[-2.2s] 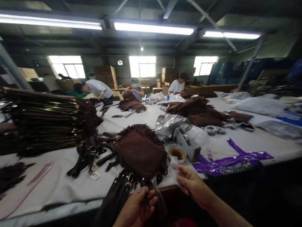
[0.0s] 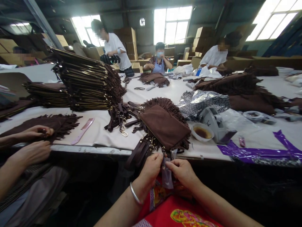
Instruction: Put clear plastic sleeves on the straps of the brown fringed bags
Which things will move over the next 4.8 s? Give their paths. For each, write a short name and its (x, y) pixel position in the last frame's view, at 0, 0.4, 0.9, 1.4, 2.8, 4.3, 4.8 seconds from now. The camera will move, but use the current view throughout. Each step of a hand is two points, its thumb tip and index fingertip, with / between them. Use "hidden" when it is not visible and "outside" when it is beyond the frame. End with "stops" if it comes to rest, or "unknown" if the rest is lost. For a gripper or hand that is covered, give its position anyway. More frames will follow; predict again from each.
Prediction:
brown wrist strap with gold clasp: (165, 168) (162, 163) (161, 157) (163, 152) (160, 157) hidden (161, 156)
clear plastic sleeve: (167, 173) (162, 166) (161, 154) (162, 149) (160, 155) hidden (161, 154)
left hand: (164, 154)/(167, 158) (160, 157)/(161, 162) (159, 149)/(161, 154) (164, 150)/(163, 154) (160, 153)/(160, 160) unknown
right hand: (166, 162)/(168, 170) (165, 159)/(166, 170) (162, 157)/(160, 162) (170, 154)/(164, 149) (161, 154)/(163, 156) (238, 127)/(237, 131) (219, 144)/(220, 149)

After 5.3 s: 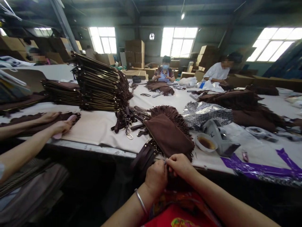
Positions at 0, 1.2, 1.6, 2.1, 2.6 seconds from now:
brown wrist strap with gold clasp: (166, 164) (167, 171) (167, 168) (164, 166) (161, 163)
clear plastic sleeve: (166, 162) (167, 168) (166, 165) hidden hidden
right hand: (166, 160)/(168, 167) (168, 163)/(167, 166) (174, 163)/(174, 165) (163, 160)/(165, 163) (168, 166)/(159, 159)

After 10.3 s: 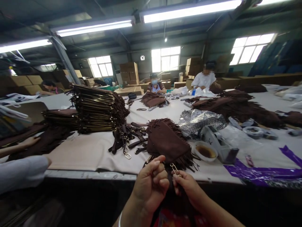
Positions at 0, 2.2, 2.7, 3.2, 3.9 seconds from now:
brown wrist strap with gold clasp: (174, 180) hidden hidden (172, 172) (167, 174)
clear plastic sleeve: hidden hidden hidden (198, 134) (184, 181)
right hand: (173, 174)/(172, 175) (198, 132)/(198, 133) (195, 129)/(192, 132) (198, 136)/(201, 140) (185, 161)/(183, 168)

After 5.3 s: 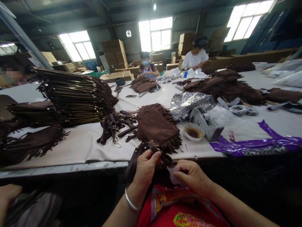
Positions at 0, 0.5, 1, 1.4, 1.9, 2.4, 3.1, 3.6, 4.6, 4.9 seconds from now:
brown wrist strap with gold clasp: (163, 157) (163, 163) (164, 167) (167, 171) (166, 163) (168, 163) (166, 155) (165, 157) (163, 150) (163, 148)
clear plastic sleeve: (174, 175) (175, 173) (177, 188) (185, 196) (179, 179) (175, 176) (170, 160) (168, 160) hidden hidden
left hand: (160, 153)/(161, 152) (162, 160)/(162, 159) (169, 165)/(169, 164) (159, 146)/(161, 149) (162, 144)/(164, 144) (163, 143)/(163, 143) (162, 147)/(165, 149) (161, 155)/(166, 157) unknown
right hand: (174, 173)/(177, 178) (172, 173)/(172, 175) (169, 174)/(168, 175) (173, 180)/(173, 182) (164, 155)/(164, 155) (169, 171)/(169, 173) (164, 156)/(164, 160) (164, 161)/(165, 163) unknown

